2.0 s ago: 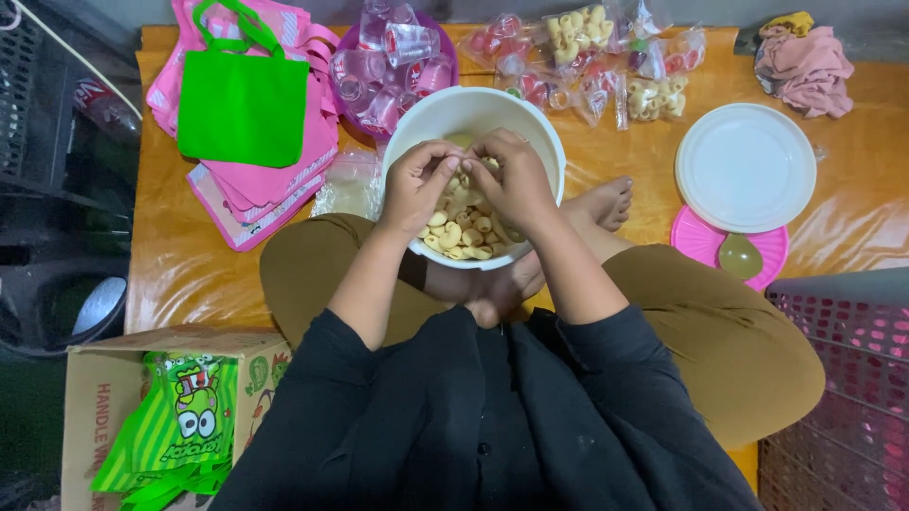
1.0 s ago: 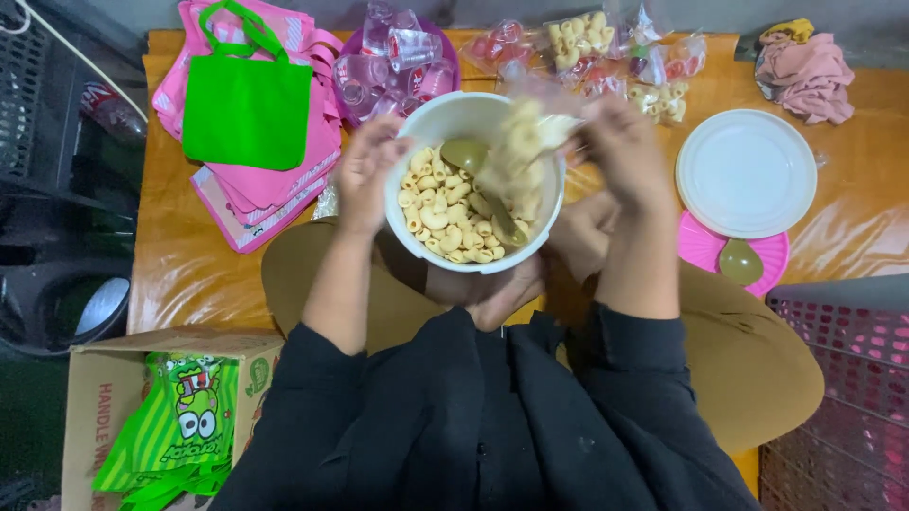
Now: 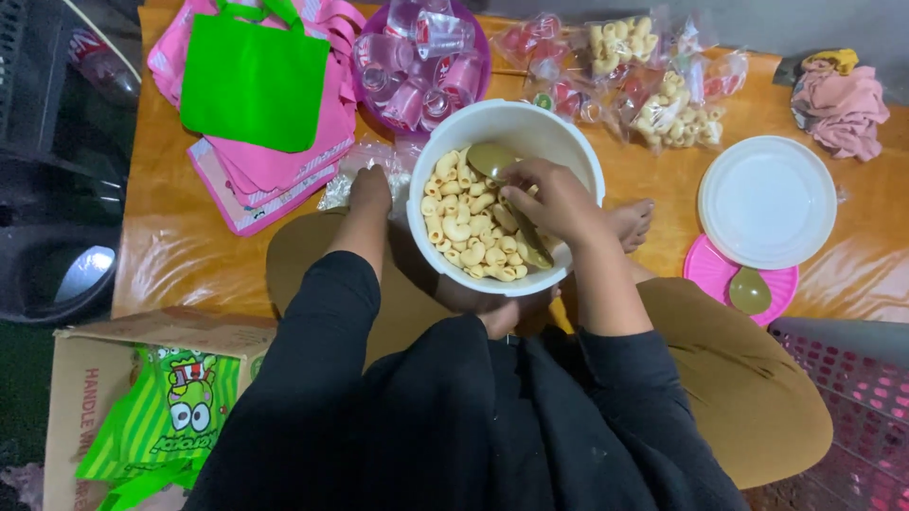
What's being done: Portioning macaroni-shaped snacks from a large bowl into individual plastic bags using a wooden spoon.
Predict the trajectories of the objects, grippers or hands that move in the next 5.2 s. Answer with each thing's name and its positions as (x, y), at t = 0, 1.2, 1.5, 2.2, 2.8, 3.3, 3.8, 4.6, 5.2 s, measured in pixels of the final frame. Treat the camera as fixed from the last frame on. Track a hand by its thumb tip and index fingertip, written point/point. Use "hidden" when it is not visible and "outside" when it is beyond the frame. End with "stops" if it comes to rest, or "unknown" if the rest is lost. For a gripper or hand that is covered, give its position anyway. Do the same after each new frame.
small clear plastic bag: (372, 168) (432, 233) (466, 222) (494, 193) (534, 247) (476, 196) (453, 175) (474, 180) (489, 174)
long olive-brown wooden spoon: (514, 199) hidden hidden (571, 272) (571, 272) (571, 272) (567, 206) (605, 181) (653, 153)
left hand: (381, 188)/(379, 179) (404, 198)/(415, 187) (453, 203)/(442, 213) (451, 213)/(449, 193) (433, 267)/(441, 169) (483, 212)/(477, 151) (476, 194)/(439, 123) (497, 204)/(474, 135) (519, 213)/(488, 134)
right hand: (505, 190)/(505, 175) (478, 230)/(476, 164) (494, 195)/(497, 199) (539, 201)/(544, 191) (564, 242)/(571, 224) (564, 211)/(563, 178) (582, 215)/(567, 192) (694, 151)/(673, 160) (821, 189)/(792, 175)

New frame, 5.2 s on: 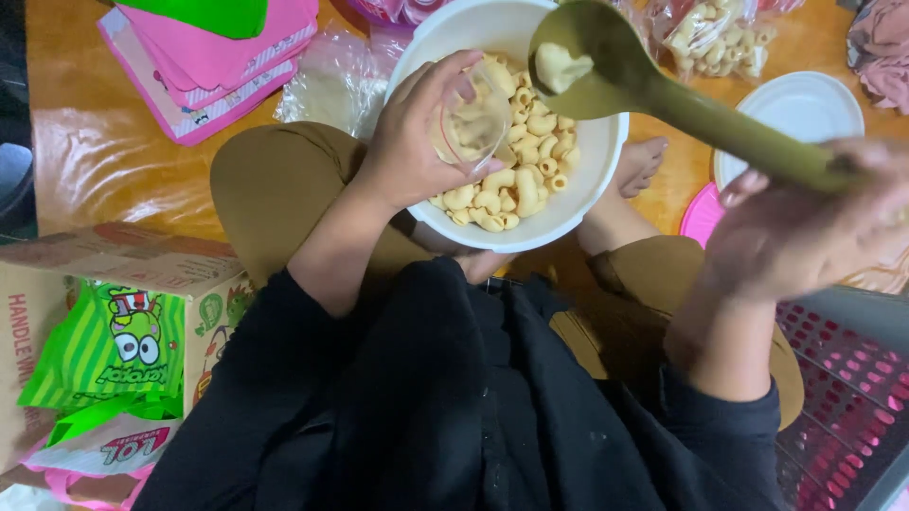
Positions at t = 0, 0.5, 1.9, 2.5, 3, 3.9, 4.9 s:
small clear plastic bag: (473, 114) (460, 106) (449, 122) (458, 123) (453, 118) (459, 123) (434, 121)
long olive-brown wooden spoon: (689, 114) (666, 151) (564, 167) (725, 146) (682, 164) (710, 140) (594, 144)
left hand: (506, 167)/(476, 59) (485, 135)/(466, 63) (478, 148)/(461, 74) (485, 166)/(464, 64) (475, 134)/(466, 70) (488, 165)/(466, 64) (458, 152)/(429, 70)
right hand: (889, 188)/(854, 161) (776, 132)/(742, 128) (656, 108)/(632, 112) outside/(867, 158) (798, 162)/(763, 138) (893, 194)/(858, 154) (664, 102)/(619, 132)

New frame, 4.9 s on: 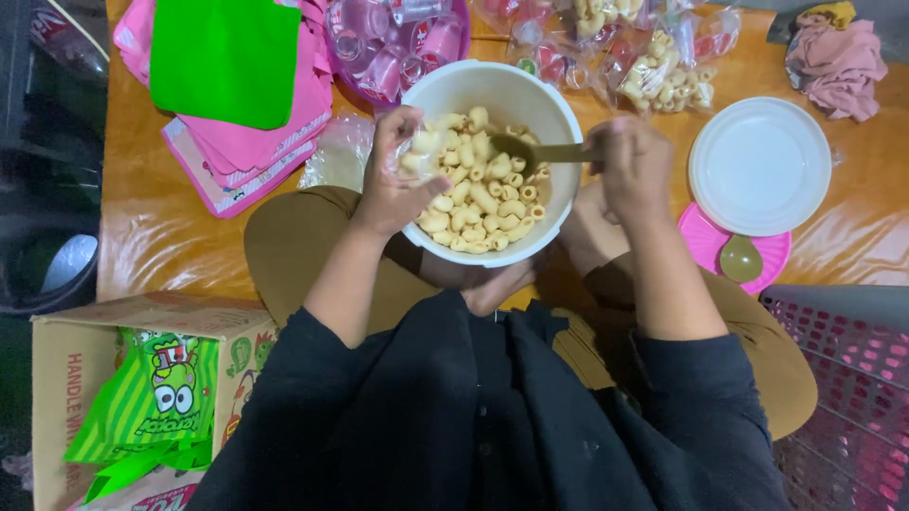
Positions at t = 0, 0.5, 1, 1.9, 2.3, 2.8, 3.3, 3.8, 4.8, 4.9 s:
small clear plastic bag: (425, 152) (431, 152) (438, 157) (428, 159) (435, 155) (429, 153) (437, 166) (427, 155) (434, 171) (433, 171)
long olive-brown wooden spoon: (554, 152) (572, 143) (585, 130) (531, 163) (587, 119) (577, 126) (539, 144) (559, 150) (527, 161) (530, 154)
left hand: (447, 174)/(417, 114) (452, 178)/(433, 116) (468, 190)/(435, 112) (447, 165)/(412, 105) (466, 188)/(427, 112) (458, 176)/(420, 109) (442, 155)/(442, 131) (442, 172)/(410, 110) (444, 177)/(407, 98) (437, 176)/(414, 108)
right hand: (612, 118)/(583, 149) (694, 91)/(639, 125) (711, 96)/(658, 121) (614, 113)/(582, 145) (736, 102)/(669, 125) (732, 182)/(652, 171) (608, 121)/(584, 144) (628, 117)/(601, 145) (607, 120)/(576, 147) (618, 114)/(582, 142)

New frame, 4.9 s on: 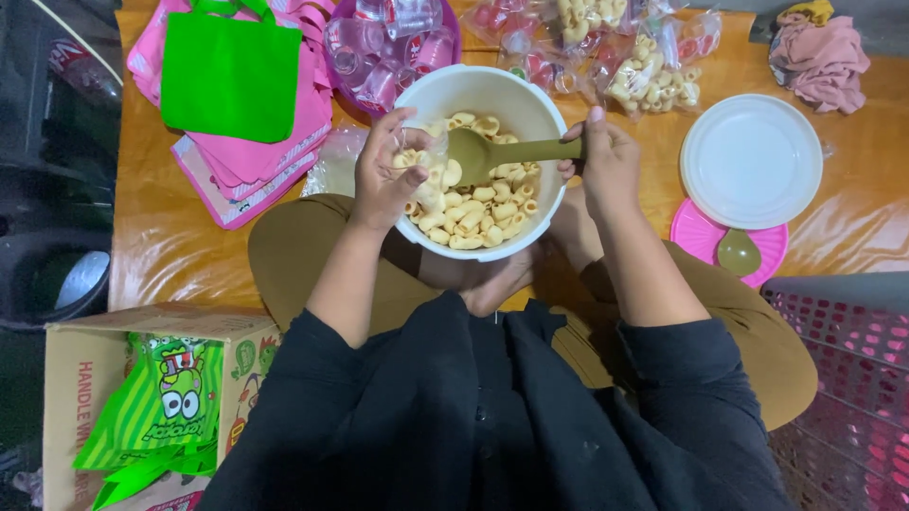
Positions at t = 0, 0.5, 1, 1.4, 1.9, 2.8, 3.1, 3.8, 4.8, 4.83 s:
long olive-brown wooden spoon: (520, 152) (509, 147) (511, 159) (502, 158) (510, 167) (569, 114) (534, 127) (526, 173) (539, 119) (533, 125)
left hand: (429, 172)/(406, 110) (437, 185)/(398, 108) (421, 165)/(400, 118) (451, 188)/(382, 107) (440, 170)/(396, 119) (447, 173)/(416, 115) (446, 174)/(410, 112) (446, 172)/(413, 122) (452, 180)/(415, 118) (452, 180)/(413, 117)
right hand: (601, 109)/(568, 138) (589, 115)/(562, 139) (580, 125)/(560, 147) (560, 130)/(547, 150) (586, 117)/(560, 148) (684, 92)/(639, 119) (671, 166)/(604, 170) (595, 118)/(571, 151) (694, 135)/(624, 149) (680, 146)/(615, 155)

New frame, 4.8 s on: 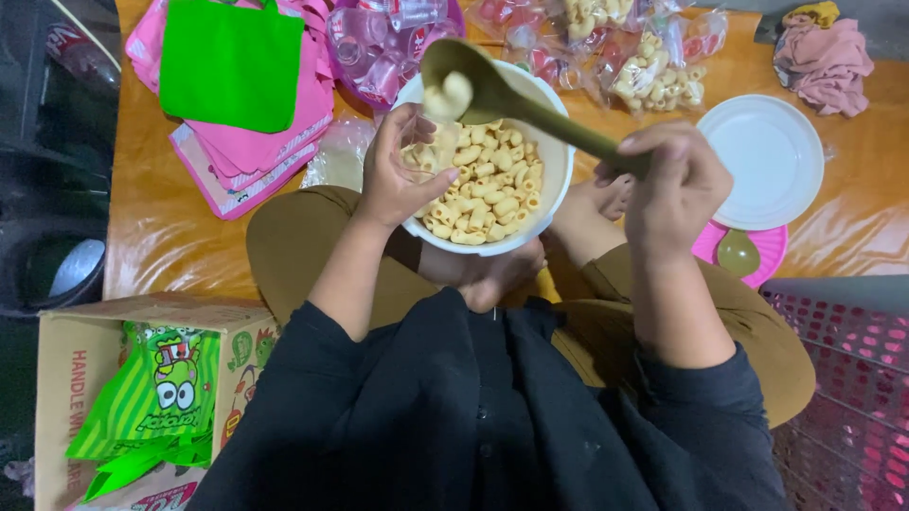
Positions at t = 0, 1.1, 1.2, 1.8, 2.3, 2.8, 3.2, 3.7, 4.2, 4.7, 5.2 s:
small clear plastic bag: (432, 149) (435, 147) (438, 148) (436, 147) (434, 152) (431, 158) (433, 158) (437, 150) (434, 148) (439, 166) (435, 153)
long olive-brown wooden spoon: (540, 116) (541, 152) (547, 153) (579, 114) (560, 143) (544, 177) (561, 150) (567, 123) (555, 114) (531, 172) (574, 125)
left hand: (455, 172)/(417, 107) (458, 166)/(413, 110) (456, 167)/(418, 110) (451, 159)/(426, 110) (433, 146)/(432, 105) (438, 149)/(423, 108) (455, 168)/(427, 108) (462, 174)/(429, 106) (456, 167)/(430, 108) (435, 149)/(440, 152) (463, 179)/(420, 109)
right hand: (690, 139)/(623, 148) (574, 124)/(577, 144) (606, 111)/(591, 140) (706, 94)/(659, 120) (631, 125)/(613, 147) (596, 114)/(583, 149) (654, 89)/(627, 127) (704, 118)/(647, 143) (666, 160)/(621, 156) (608, 110)/(585, 144) (692, 83)/(645, 119)

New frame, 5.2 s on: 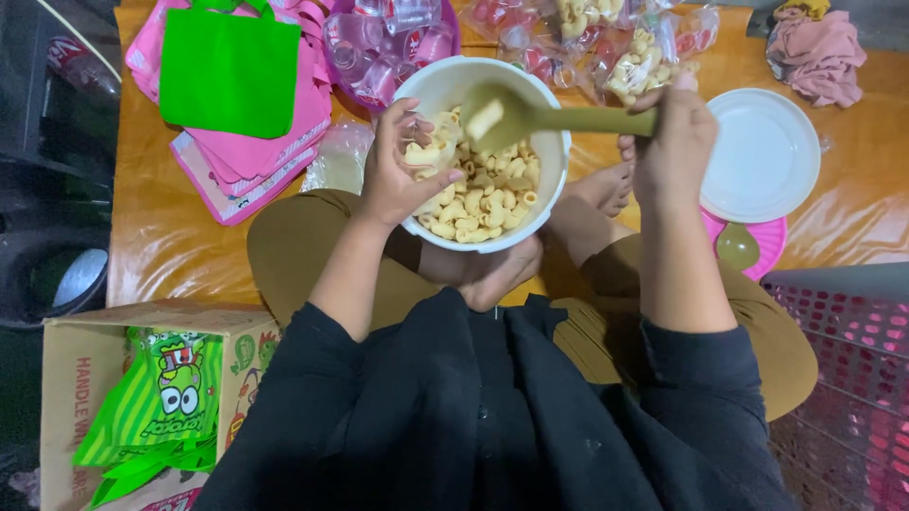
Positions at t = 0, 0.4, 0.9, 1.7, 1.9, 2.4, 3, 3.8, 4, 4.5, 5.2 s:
small clear plastic bag: (430, 149) (429, 148) (438, 158) (458, 137) (462, 143) (461, 142) (463, 152) (453, 153) (453, 161) (454, 165) (455, 155)
long olive-brown wooden spoon: (568, 119) (523, 108) (498, 168) (504, 208) stops
left hand: (459, 174)/(415, 106) (456, 171)/(410, 100) (435, 139)/(439, 138) (485, 184)/(456, 121) (486, 188)/(457, 126) (489, 189)/(460, 121) (485, 199)/(463, 132) (473, 166)/(452, 119) (474, 170)/(466, 124) (461, 151)/(463, 133) (453, 138)/(447, 139)
right hand: (683, 73)/(637, 110) (637, 157)/(588, 154) (495, 179)/(486, 146) (472, 115)/(467, 68) (479, 123)/(468, 96) (489, 115)/(479, 107) (476, 129)/(471, 117) (478, 132)/(479, 112) (455, 149)/(444, 138) (467, 154)/(467, 118) (475, 137)/(480, 121)

